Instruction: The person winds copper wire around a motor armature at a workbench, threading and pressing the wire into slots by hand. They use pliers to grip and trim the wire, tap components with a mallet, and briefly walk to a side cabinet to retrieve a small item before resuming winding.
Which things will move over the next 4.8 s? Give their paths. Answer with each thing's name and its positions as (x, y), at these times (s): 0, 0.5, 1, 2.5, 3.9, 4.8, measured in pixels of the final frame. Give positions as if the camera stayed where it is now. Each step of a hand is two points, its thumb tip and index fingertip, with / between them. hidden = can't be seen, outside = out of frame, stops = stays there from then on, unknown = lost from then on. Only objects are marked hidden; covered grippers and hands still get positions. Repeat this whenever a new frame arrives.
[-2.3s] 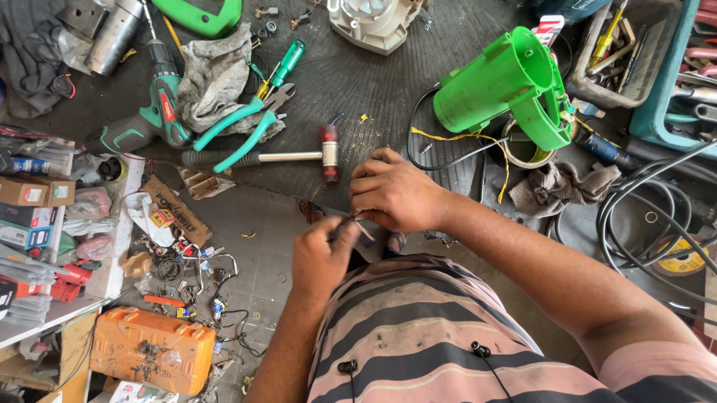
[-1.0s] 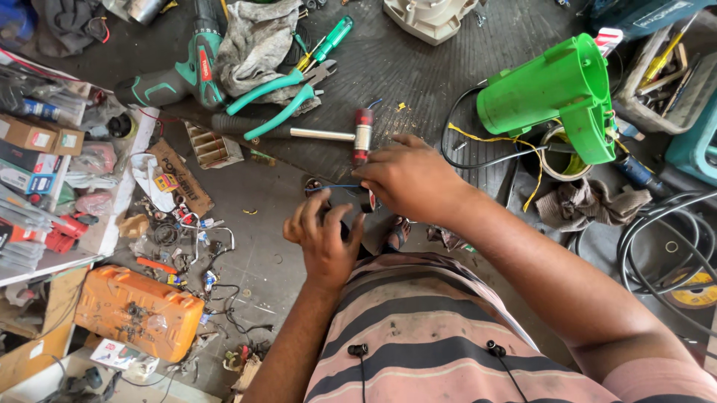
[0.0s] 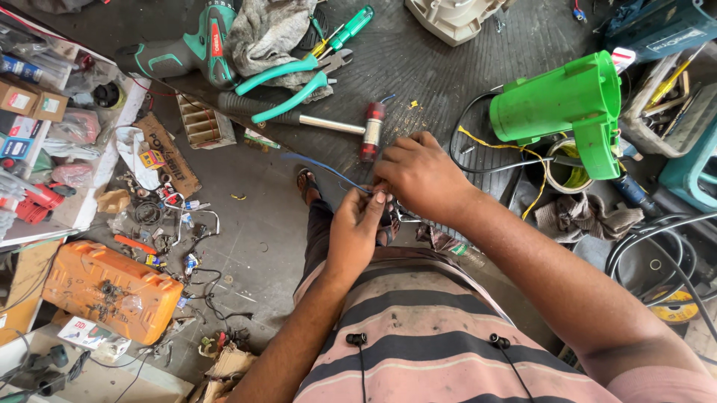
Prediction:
motor stator with copper windings and blue leads: hidden hidden hidden (412, 98) (414, 92) (404, 146)
left hand: (382, 193)/(384, 194) (398, 165)/(409, 166) (395, 151)/(401, 172) (368, 109)/(370, 100) (391, 98)/(405, 92) (380, 160)/(396, 150)
right hand: (385, 188)/(387, 179) (395, 166)/(401, 161) (401, 153)/(402, 143) (439, 132)/(459, 111) (396, 114)/(436, 83) (398, 170)/(408, 162)

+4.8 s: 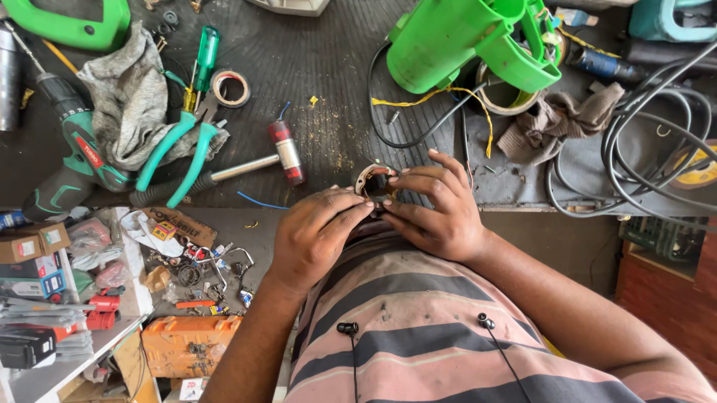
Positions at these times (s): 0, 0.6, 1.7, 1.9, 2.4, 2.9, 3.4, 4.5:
motor stator with copper windings and blue leads: (376, 185) (366, 186) (350, 205) (353, 204) (351, 187) (342, 184) (333, 200) (348, 181)
left hand: (357, 217)/(368, 203) (338, 207)/(345, 198) (336, 217)/(319, 205) (335, 221)/(321, 208) (341, 191)/(334, 167) (323, 200)/(324, 190) (321, 220)/(330, 210) (334, 197)/(341, 186)
right hand: (383, 213)/(389, 204) (379, 217)/(376, 212) (348, 235)/(353, 224) (349, 232)/(356, 233) (353, 209)/(363, 193) (333, 199)/(348, 169) (322, 217)/(320, 213) (345, 199)/(336, 184)

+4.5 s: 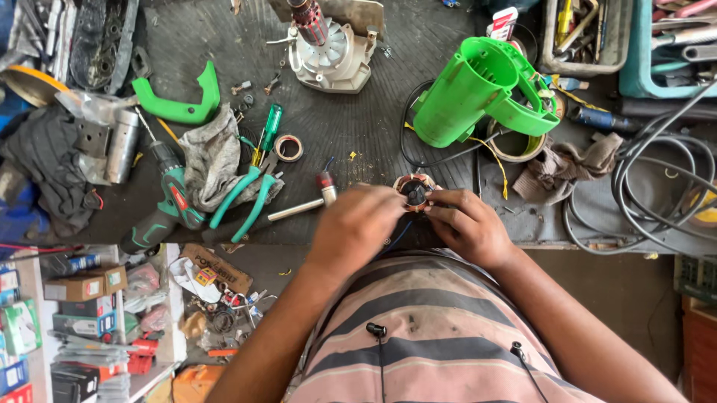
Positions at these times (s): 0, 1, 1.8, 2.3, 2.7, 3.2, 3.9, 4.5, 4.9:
motor stator with copper windings and blue leads: (414, 193) (419, 181) (394, 224) (425, 258) (413, 266) (408, 270) (416, 276) (412, 272) (402, 277)
teal-handled cutting pliers: (253, 190) (202, 207) (298, 184) (326, 193) (330, 216) (332, 227) (318, 235) (311, 236) (313, 247)
left hand: (406, 204)/(412, 194) (214, 212)/(237, 211) (282, 177)/(299, 133) (308, 192)/(360, 150) (309, 223)/(355, 175) (313, 220)/(342, 190) (300, 243)/(322, 207) (285, 234)/(336, 192) (297, 249)/(345, 193)
right hand: (411, 209)/(407, 192) (407, 202)/(422, 156) (416, 224)/(392, 184) (436, 241)/(404, 220) (422, 251)/(390, 240) (418, 255)/(387, 245) (427, 269)/(392, 247) (417, 265)/(386, 241) (403, 269)/(374, 246)

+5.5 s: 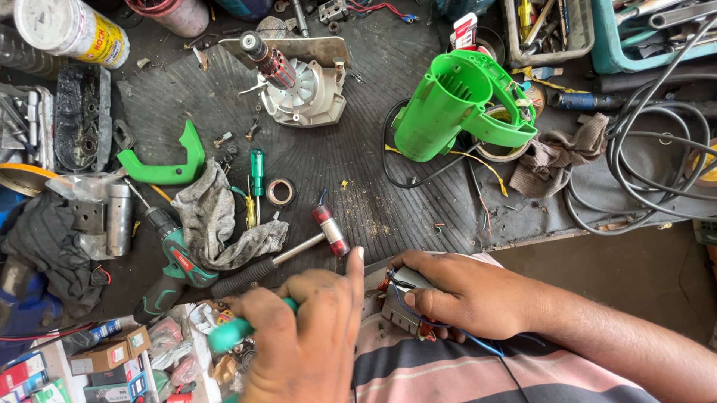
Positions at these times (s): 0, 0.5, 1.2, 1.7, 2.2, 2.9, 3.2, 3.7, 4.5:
motor stator with copper windings and blue leads: (408, 303) (429, 304) (443, 295) (431, 317) (435, 311) (435, 292) (425, 234) (410, 222) (393, 234)
teal-handled cutting pliers: (241, 328) (304, 309) (340, 241) stops
left hand: (320, 308)/(343, 251) (266, 310)/(264, 268) (396, 288)/(388, 268) (400, 323)/(398, 300) (395, 307)/(399, 285) (341, 278)/(326, 262) (325, 257)/(308, 235) (415, 261)/(393, 245) (384, 256)/(385, 248)
right hand: (410, 297)/(384, 281) (436, 302)/(397, 279) (458, 274)/(414, 258) (434, 311)/(399, 281) (441, 315)/(403, 281) (458, 275)/(415, 262) (425, 274)/(428, 184) (423, 243)/(412, 195) (386, 252)/(390, 227)

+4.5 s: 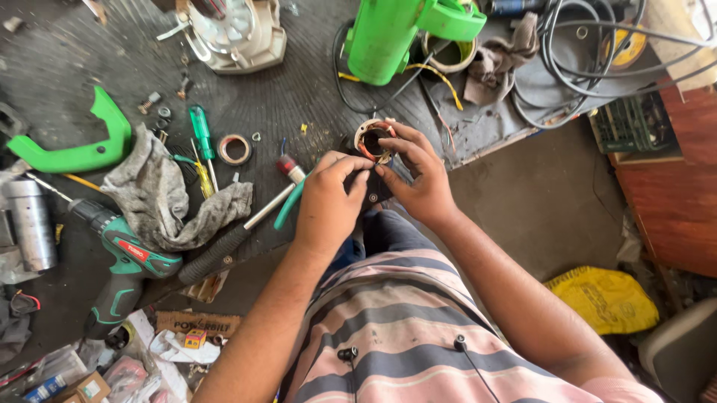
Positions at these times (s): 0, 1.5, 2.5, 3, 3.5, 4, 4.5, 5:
motor stator with copper windings and blue leads: (376, 141) (360, 134) (360, 134) (359, 136) (358, 141) (359, 136) stops
left hand: (371, 168)/(371, 158) (364, 161)/(350, 151) (361, 150)/(351, 154) (366, 184)/(359, 156) (336, 180)/(332, 172) (366, 158)/(362, 141) (359, 158)/(353, 153) (362, 146)/(360, 145)
right hand: (372, 164)/(372, 133) (380, 151)/(377, 135) (375, 153)/(373, 140) (376, 153)/(374, 142) (376, 158)/(373, 145) (368, 152)/(364, 138) (366, 150)/(362, 136) (374, 163)/(370, 130)

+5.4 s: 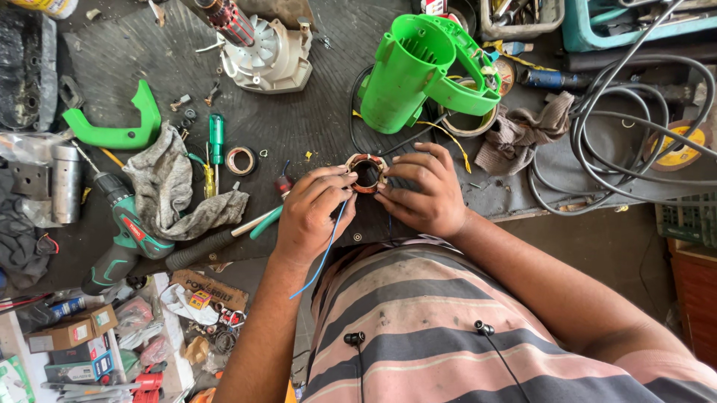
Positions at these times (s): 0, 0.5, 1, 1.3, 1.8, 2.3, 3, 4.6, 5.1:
left hand: (361, 190)/(356, 186) (359, 193)/(367, 172) (357, 190)/(365, 172) (349, 190)/(359, 174) (268, 202)/(270, 183) outside outside unknown
right hand: (379, 196)/(382, 189) (369, 200)/(367, 185) (347, 193)/(343, 173) (339, 190)/(334, 173) (446, 267)/(450, 254) outside/(570, 391) outside outside outside

